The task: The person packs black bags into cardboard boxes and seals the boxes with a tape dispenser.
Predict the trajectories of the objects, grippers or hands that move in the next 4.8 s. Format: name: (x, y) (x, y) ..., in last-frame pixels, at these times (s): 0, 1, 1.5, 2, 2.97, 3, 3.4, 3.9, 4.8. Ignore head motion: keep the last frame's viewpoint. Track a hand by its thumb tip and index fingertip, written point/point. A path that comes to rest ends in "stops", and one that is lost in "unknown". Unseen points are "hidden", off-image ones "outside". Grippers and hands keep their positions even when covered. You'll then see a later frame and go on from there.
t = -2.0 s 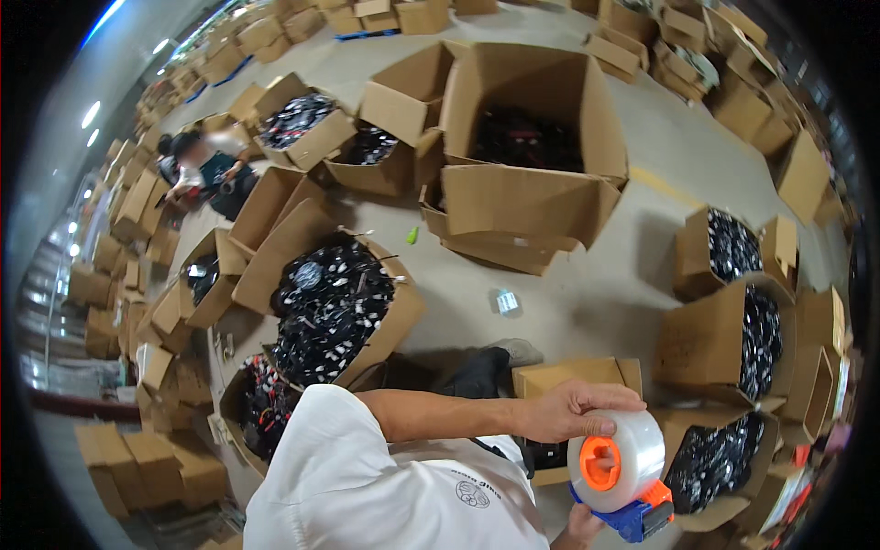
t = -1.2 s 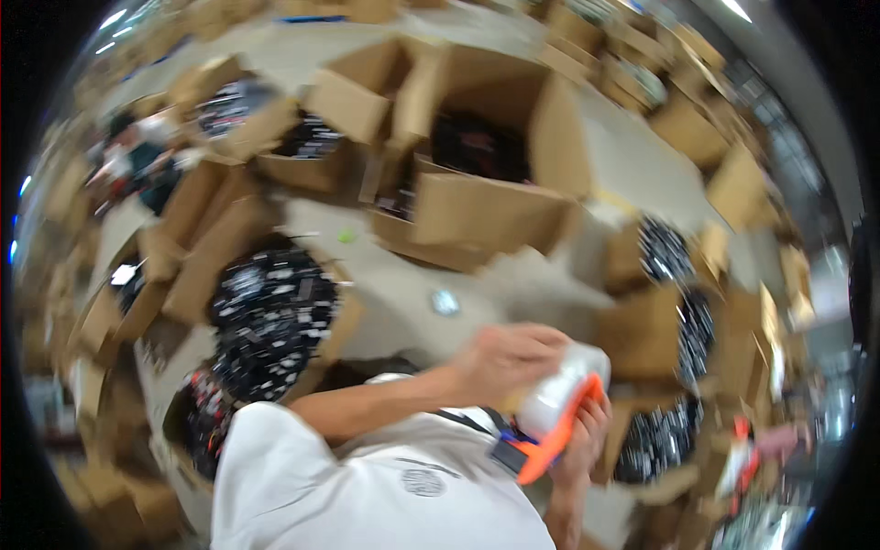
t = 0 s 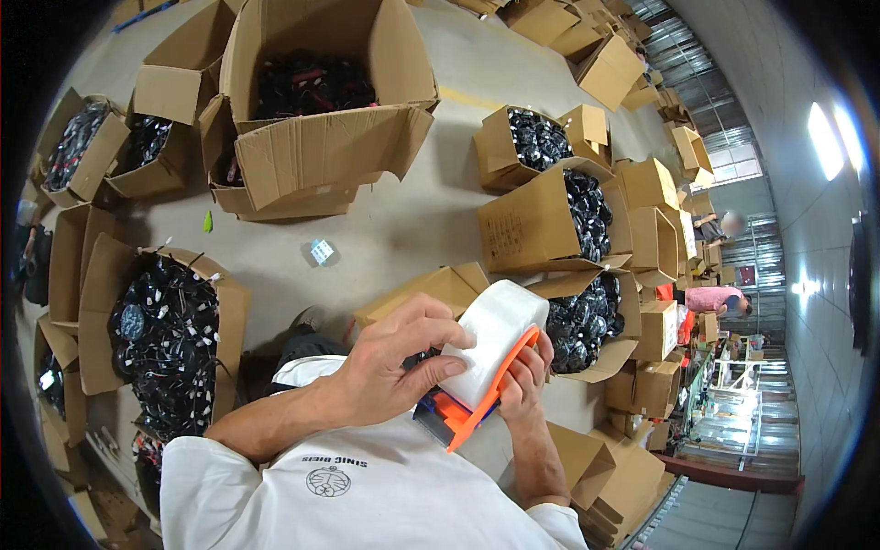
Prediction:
blue and orange tape dispenser with clear tape roll: (481, 362) (469, 314) (479, 323) (479, 328) stops
left hand: (460, 368)/(469, 339) (470, 337)/(471, 302) (461, 319)/(471, 316) (445, 345)/(474, 316) (452, 343)/(481, 316) (451, 343)/(481, 317) (446, 348)/(486, 319) (450, 341)/(476, 317) (455, 342)/(462, 312)
right hand: (482, 365)/(495, 372) (473, 388)/(478, 329) (436, 364)/(470, 329) (442, 367)/(473, 337) (452, 365)/(477, 333) (452, 365)/(477, 333) (453, 363)/(476, 333) (453, 364)/(474, 335) (460, 359)/(485, 337)

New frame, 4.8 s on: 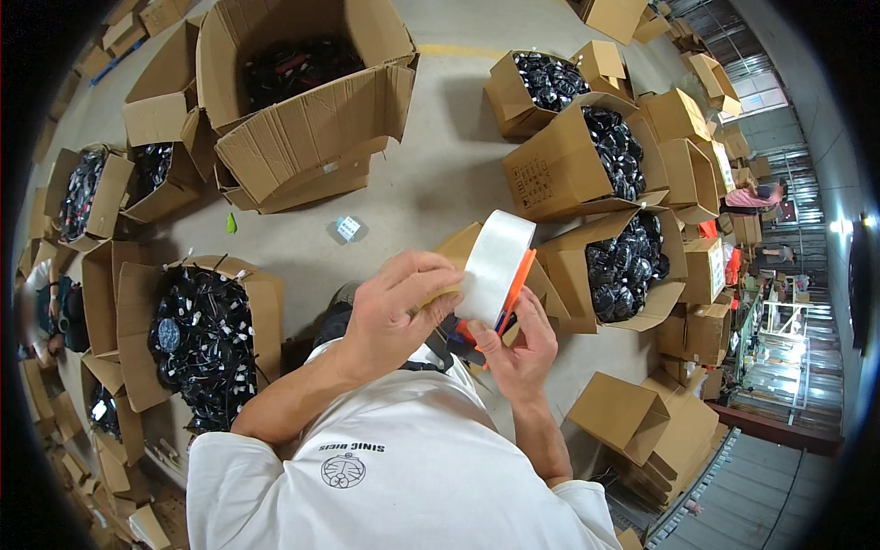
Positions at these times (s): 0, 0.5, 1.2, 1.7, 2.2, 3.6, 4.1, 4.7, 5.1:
blue and orange tape dispenser with clear tape roll: (492, 283) (491, 280) (486, 281) (466, 290) (461, 310) (534, 355) (560, 331) (561, 259) (533, 275)
left hand: (458, 305)/(460, 271) (444, 299)/(452, 289) (459, 297)/(450, 285) (447, 277)/(433, 269) (440, 270)/(433, 262) (598, 275)/(601, 268) (637, 236)/(635, 231) (543, 227)/(540, 226) (485, 271)/(483, 272)
right hand: (469, 323)/(496, 295) (464, 327)/(495, 296) (468, 318)/(493, 290) (461, 351)/(491, 286) (442, 347)/(469, 313) (507, 379)/(540, 359) (546, 343)/(561, 336) (566, 254)/(556, 270) (541, 258)/(529, 273)

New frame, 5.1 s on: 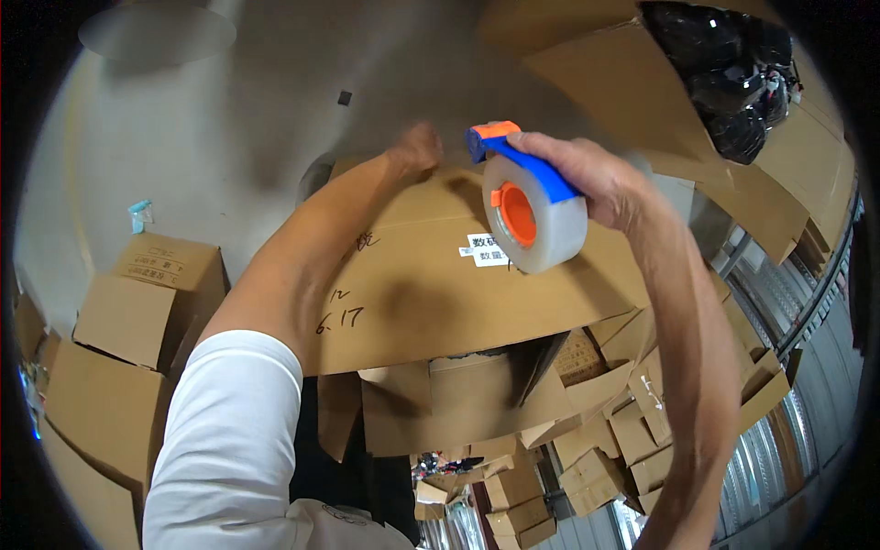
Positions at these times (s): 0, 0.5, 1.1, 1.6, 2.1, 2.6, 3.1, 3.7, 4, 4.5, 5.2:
blue and orange tape dispenser with clear tape roll: (528, 197) (526, 199) (518, 193) (497, 244) (481, 318) (486, 323) (484, 327) (480, 286) (477, 288) (475, 274) (480, 292)
cardboard box with white label and handwriting: (461, 309) (461, 309) (444, 305) (443, 312) (449, 315) (453, 334) (461, 329) (461, 329) (456, 325) (441, 309) (450, 321)
left hand: (434, 147)/(433, 149) (436, 195)/(435, 187) (507, 337)/(511, 321) (483, 388)/(487, 375) (428, 276)/(411, 236) (462, 212)/(455, 190) (459, 205)/(458, 204) (432, 151)/(421, 145) (457, 179)/(443, 179) (453, 446)/(456, 422) (421, 316)/(424, 294)
right hand: (515, 133)/(515, 165) (498, 136)/(498, 159) (495, 123)/(479, 149) (499, 224)/(491, 242) (477, 321)/(480, 317) (485, 330)/(486, 317) (484, 336)/(486, 319) (475, 298)/(476, 299) (472, 293)/(470, 295) (471, 266)/(460, 275) (477, 282)/(467, 284)

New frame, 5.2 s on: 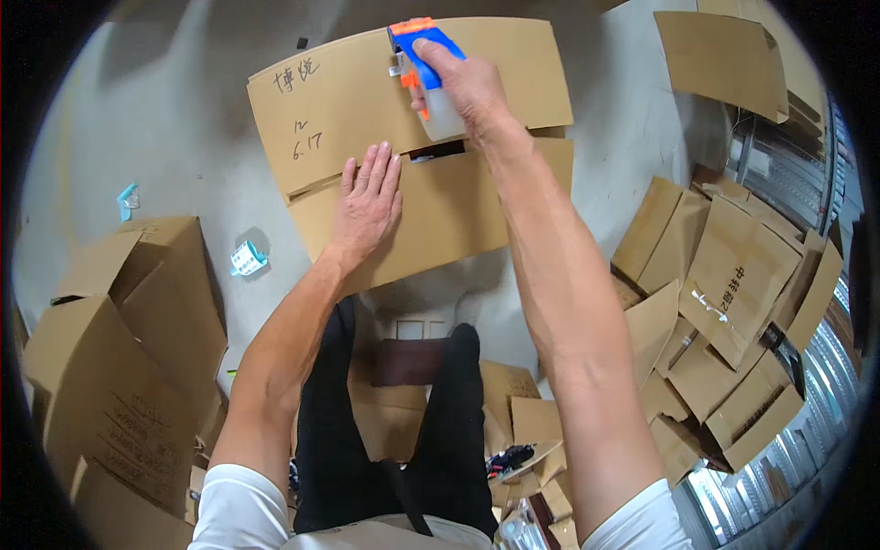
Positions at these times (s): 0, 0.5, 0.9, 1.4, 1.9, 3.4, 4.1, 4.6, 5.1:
blue and orange tape dispenser with clear tape roll: (429, 76) (520, 340) (505, 344) (491, 325) (474, 321) (538, 164) (535, 238) (520, 318) (509, 287)
cardboard box with white label and handwriting: (415, 151) (445, 159) (469, 183) (458, 184) (433, 174) (485, 113) (438, 134) (421, 145) (421, 146)
left hand: (394, 194)/(391, 158) (475, 242)/(493, 203) (476, 231)/(491, 188) (443, 242)/(466, 197) (426, 254)/(445, 212) outside (474, 238)/(488, 189) (495, 242)/(516, 204) (493, 261)/(491, 232)
right hand: (415, 50)/(415, 77) (526, 359)/(518, 348) (511, 374)/(512, 350) (490, 347)/(496, 331) (470, 338)/(479, 322) (542, 188)/(535, 186) (539, 266)/(542, 254) (519, 337)/(525, 322) (488, 269)/(489, 283)

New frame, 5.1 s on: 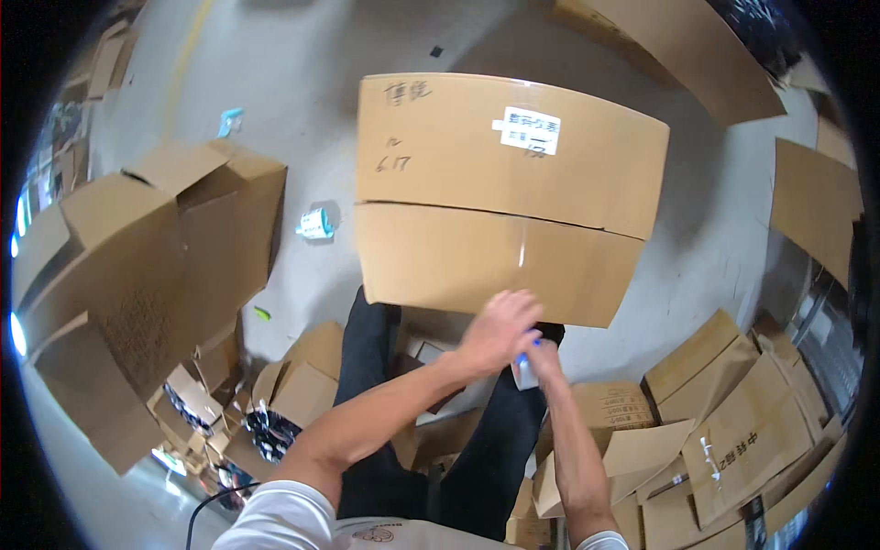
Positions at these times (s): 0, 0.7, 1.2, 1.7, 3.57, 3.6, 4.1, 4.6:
blue and orange tape dispenser with clear tape roll: (527, 360) (419, 296) (376, 233) (388, 308) (443, 215) (439, 216) (427, 206) (600, 254)
left hand: (519, 334)/(528, 306) (398, 129)/(392, 139) (374, 93)/(372, 89) (391, 297)/(374, 248) (340, 184)/(348, 188) (353, 183)/(360, 189) (359, 169)/(377, 181) (438, 255)/(422, 226)
right hand: (515, 335)/(511, 348) (392, 322)/(413, 305) (350, 247)/(367, 247) (376, 328)/(392, 322) (443, 235)/(474, 219) (439, 235)/(471, 219) (422, 230)/(459, 220) (606, 293)/(611, 265)

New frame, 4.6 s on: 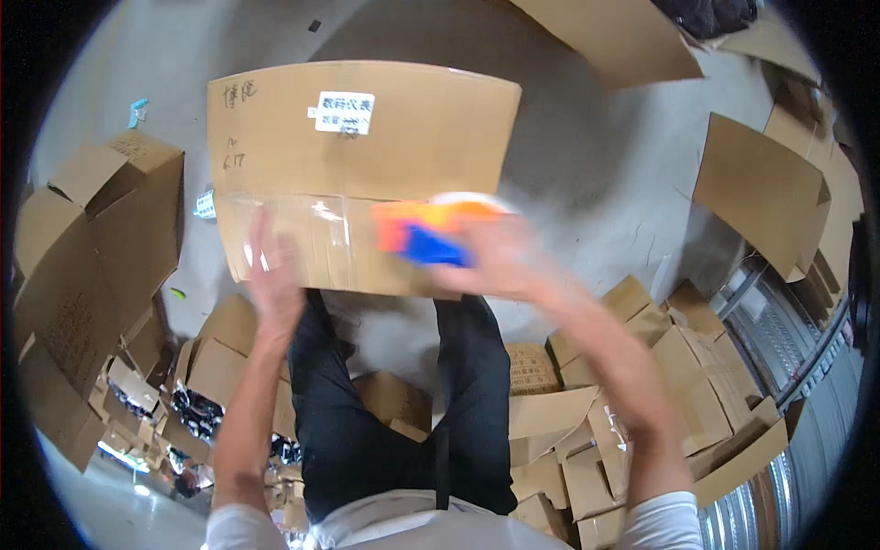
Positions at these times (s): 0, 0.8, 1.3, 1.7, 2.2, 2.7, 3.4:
blue and orange tape dispenser with clear tape roll: (437, 232) (566, 270) (284, 287) (235, 216) (615, 278) (500, 267) (265, 252)
cardboard box with white label and handwriting: (360, 181) (360, 170) (360, 170) (360, 170) (371, 180) (395, 176) (252, 163)
left hand: (282, 240)/(270, 213) (518, 249)/(510, 247) (269, 257)/(284, 258) (250, 164)/(256, 174) (228, 154)/(256, 161) (235, 158)/(255, 166) (228, 231)/(252, 224)
right hand: (438, 274)/(455, 243) (566, 265)/(559, 279) (282, 307)/(311, 290) (229, 229)/(265, 216) (608, 305)/(629, 292) (511, 211)/(535, 219) (279, 295)/(302, 263)

